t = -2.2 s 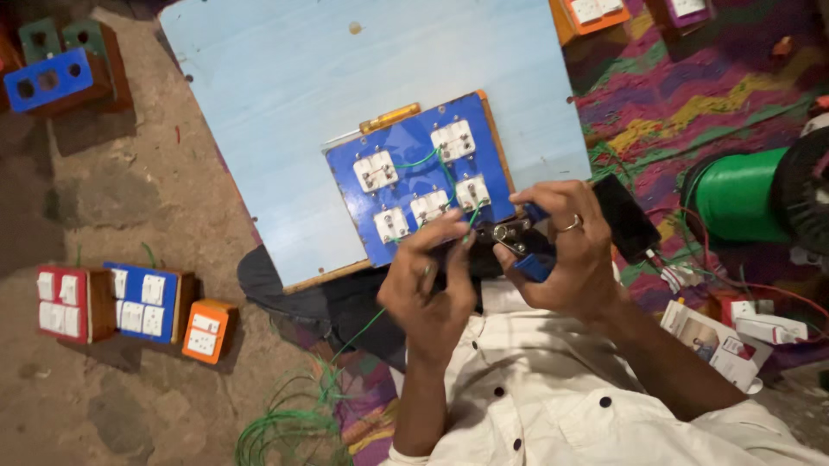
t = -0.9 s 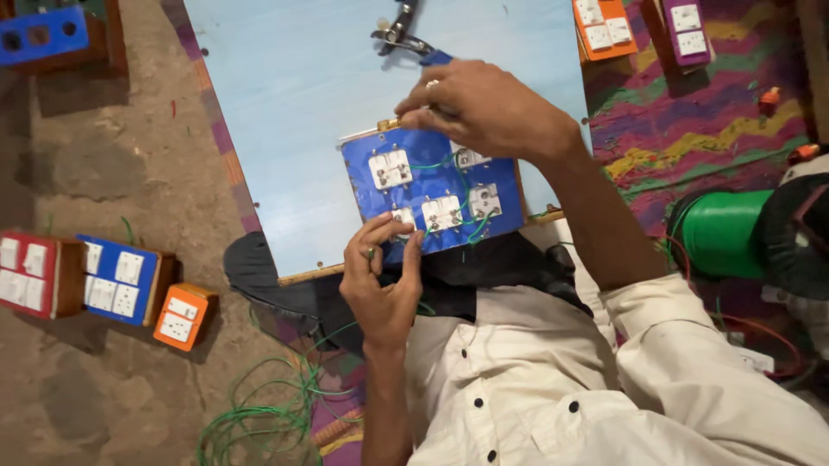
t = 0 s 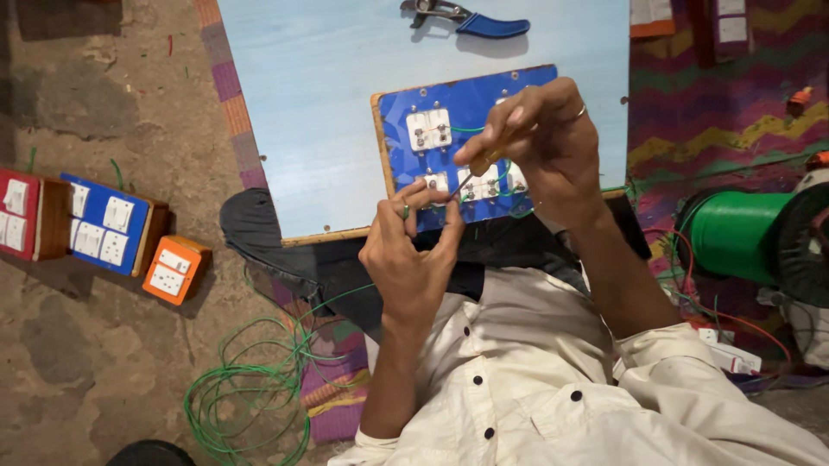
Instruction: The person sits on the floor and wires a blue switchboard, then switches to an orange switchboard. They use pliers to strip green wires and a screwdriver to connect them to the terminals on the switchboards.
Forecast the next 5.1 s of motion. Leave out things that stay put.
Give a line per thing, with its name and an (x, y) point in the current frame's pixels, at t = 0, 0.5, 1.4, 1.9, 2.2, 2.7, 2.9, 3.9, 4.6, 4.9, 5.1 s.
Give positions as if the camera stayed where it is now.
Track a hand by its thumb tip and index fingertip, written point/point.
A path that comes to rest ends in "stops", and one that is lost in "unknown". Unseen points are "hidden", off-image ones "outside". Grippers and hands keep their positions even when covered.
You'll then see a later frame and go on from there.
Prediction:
yellow-handled screwdriver: (479, 164) (502, 185) (537, 216) (516, 225) (508, 219) (513, 217) (510, 216) hidden hidden hidden hidden
green wire: (438, 207) (438, 220) (442, 203) (434, 205) (438, 200) (439, 198) (440, 197) (447, 200) (461, 203) (467, 204) (473, 202)
left hand: (456, 198)/(422, 201) (449, 213)/(428, 197) (404, 216)/(407, 214) (413, 222)/(407, 210) (418, 223)/(417, 209) (417, 226)/(421, 201) (420, 228)/(427, 196) (450, 211)/(440, 189) (440, 217)/(438, 195) (443, 223)/(445, 184) (455, 223)/(440, 186)
right hand: (502, 141)/(519, 119) (469, 250)/(462, 213) (475, 204)/(484, 189) (466, 215)/(469, 199) (462, 206)/(465, 187) (461, 196)/(469, 184) (460, 196)/(468, 183) (526, 205)/(548, 176) (465, 220)/(450, 217) (463, 232)/(445, 219) (454, 229)/(445, 213)

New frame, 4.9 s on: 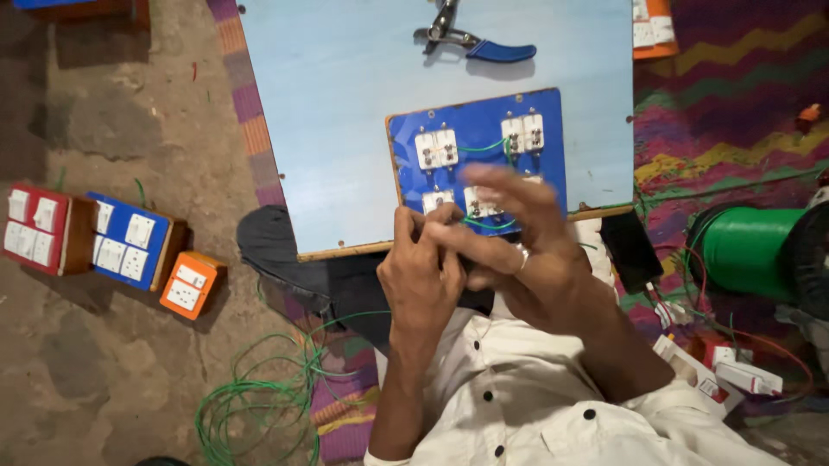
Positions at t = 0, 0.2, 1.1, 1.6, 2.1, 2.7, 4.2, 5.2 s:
blue switchboard panel: (479, 166) (479, 166) (479, 166) (479, 166) (476, 144) (423, 160) (417, 166) (452, 170)
green wire: (474, 223) (481, 221) hidden hidden (435, 214) (362, 216) (367, 226) (427, 228)
left hand: (451, 241)/(452, 204) (462, 241)/(448, 205) (476, 234)/(445, 222) (445, 225)/(462, 212) (423, 209)/(419, 200) (354, 222)/(342, 210) (379, 223)/(355, 216) (418, 230)/(416, 222)
right hand: (470, 253)/(453, 241) (461, 250)/(452, 236) (463, 251)/(449, 235) (467, 251)/(477, 224) (500, 188)/(505, 165) (494, 162)/(503, 149) (488, 170)/(496, 157) (511, 170)/(519, 166)

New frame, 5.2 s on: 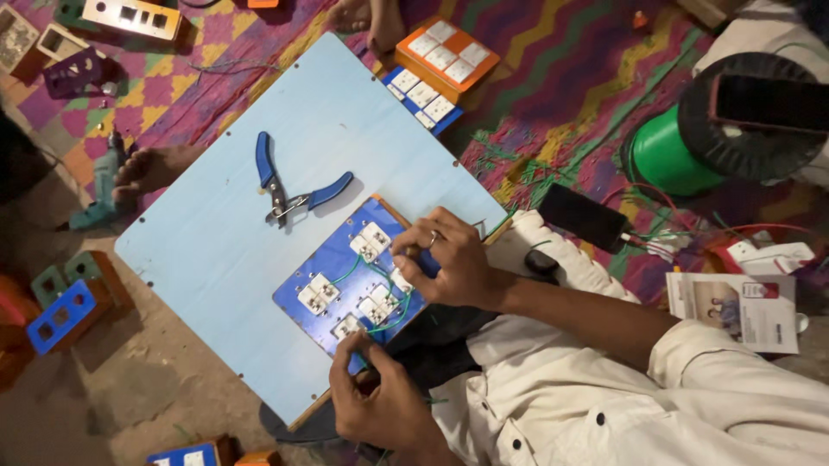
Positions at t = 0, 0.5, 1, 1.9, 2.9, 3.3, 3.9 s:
blue-handled wire stripper pliers: (288, 198) (288, 198) (288, 198) (288, 198) (385, 362) (421, 350) (426, 380)
yellow-handled screwdriver: hidden hidden (416, 354) (259, 215) (267, 294) stops
green wire: (369, 334) (367, 361) (334, 422) (316, 245) (217, 293) (301, 266) (200, 422)
left hand: (364, 340)/(356, 336) (397, 365)/(359, 362) outside/(318, 465) (323, 283)/(312, 281) (331, 371)/(328, 354) (382, 374)/(366, 373) (242, 369)/(231, 365)
right hand: (397, 255)/(399, 249) (400, 246)/(401, 239) outside/(331, 464) (211, 184)/(230, 194) (391, 395)/(368, 340) (424, 364)/(410, 331) (422, 388)/(404, 362)

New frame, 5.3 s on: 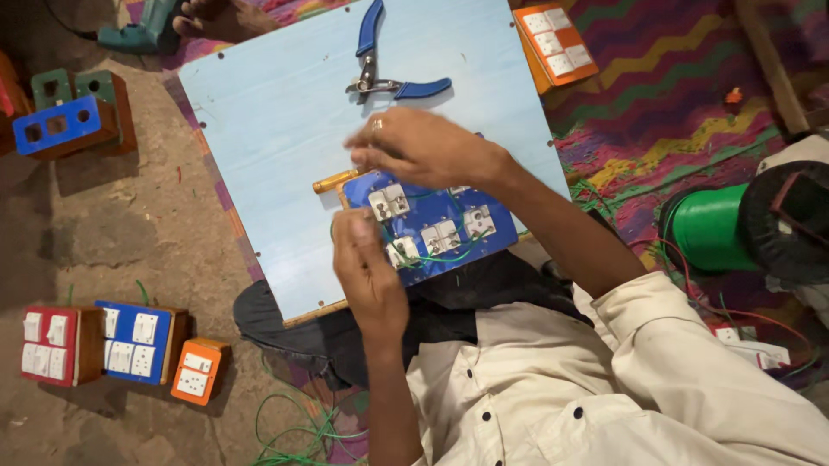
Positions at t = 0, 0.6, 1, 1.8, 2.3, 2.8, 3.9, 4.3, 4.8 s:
yellow-handled screwdriver: (345, 177) (419, 182) (435, 213) (436, 215) (433, 219) (473, 277) (534, 279) (477, 257) (454, 247)
green wire: (386, 239) (308, 241) (321, 237) (314, 233) (311, 235) (329, 255) (375, 290) (370, 294) (342, 289)
left hand: (359, 214)/(378, 219) (391, 232)/(387, 200) (406, 235)/(396, 208) (395, 226)/(394, 196) (394, 222)/(387, 194) (402, 260)/(403, 256) (436, 266)/(448, 232) (437, 259)/(444, 229) (409, 261)/(415, 225)
right hand: (359, 159)/(348, 142) (424, 202)/(416, 179) (427, 219)/(420, 194) (424, 224)/(420, 195) (419, 220)/(417, 193) (429, 255)/(419, 238) (489, 254)/(483, 223) (457, 220)/(468, 221) (429, 235)/(433, 217)

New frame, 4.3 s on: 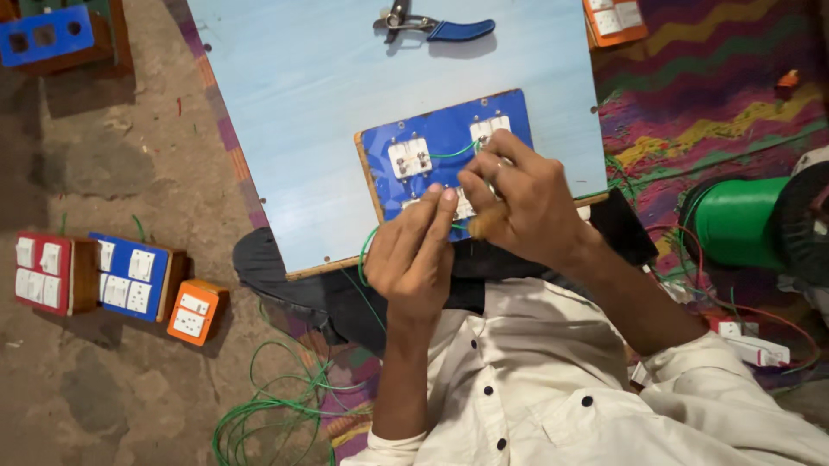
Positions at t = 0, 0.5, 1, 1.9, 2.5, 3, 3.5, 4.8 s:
yellow-handled screwdriver: (484, 223) (461, 210) (443, 158) (438, 169) (434, 149) (439, 101) (430, 120) hidden
green wire: (363, 256) (327, 252) (305, 226) (299, 216) (311, 207) (308, 217) (311, 224) (262, 251)
left hand: (437, 222)/(448, 188) (407, 223)/(416, 182) (392, 191)/(394, 161) (394, 180)/(395, 163) (395, 164)/(390, 145) (405, 173)/(401, 134) (422, 155)/(406, 148) (408, 163)/(398, 157)
right hand: (462, 179)/(474, 182) (431, 195)/(437, 175) (432, 159)/(438, 145) (438, 170)/(432, 149) (426, 164)/(424, 135) (431, 112)/(466, 49) (413, 128)/(429, 78) (408, 154)/(395, 131)

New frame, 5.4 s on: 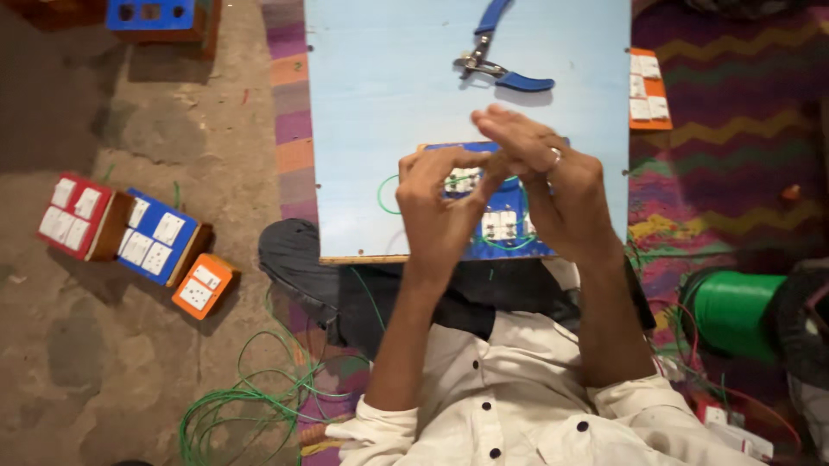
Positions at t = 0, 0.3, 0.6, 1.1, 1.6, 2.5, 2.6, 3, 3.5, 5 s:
blue switchboard panel: (499, 201) (499, 201) (499, 201) (501, 183) (423, 343) (483, 387) (480, 385) (577, 195) (579, 184) (549, 188)
yellow-handled screwdriver: hidden (512, 155) (521, 144) (462, 140) stops
green wire: (380, 194) (380, 194) (383, 193) (388, 193) (403, 348) (471, 353) (489, 352) (549, 200) hidden hidden
left hand: (502, 171)/(484, 158) (469, 172)/(486, 149) (492, 168)/(505, 150) (394, 202)/(376, 178) (375, 238)/(379, 259) (434, 255)/(436, 268) (398, 255)/(397, 266) (463, 209)/(487, 180) (496, 224)/(501, 210) (486, 230)/(478, 224)
right hand: (513, 155)/(493, 130) (494, 167)/(507, 138) (507, 152)/(535, 131) (410, 196)/(413, 174) (562, 408)/(523, 398) (523, 266)/(556, 193) (520, 267)/(560, 190) (547, 261)/(637, 164) (529, 244)/(621, 164) (511, 254)/(591, 167)

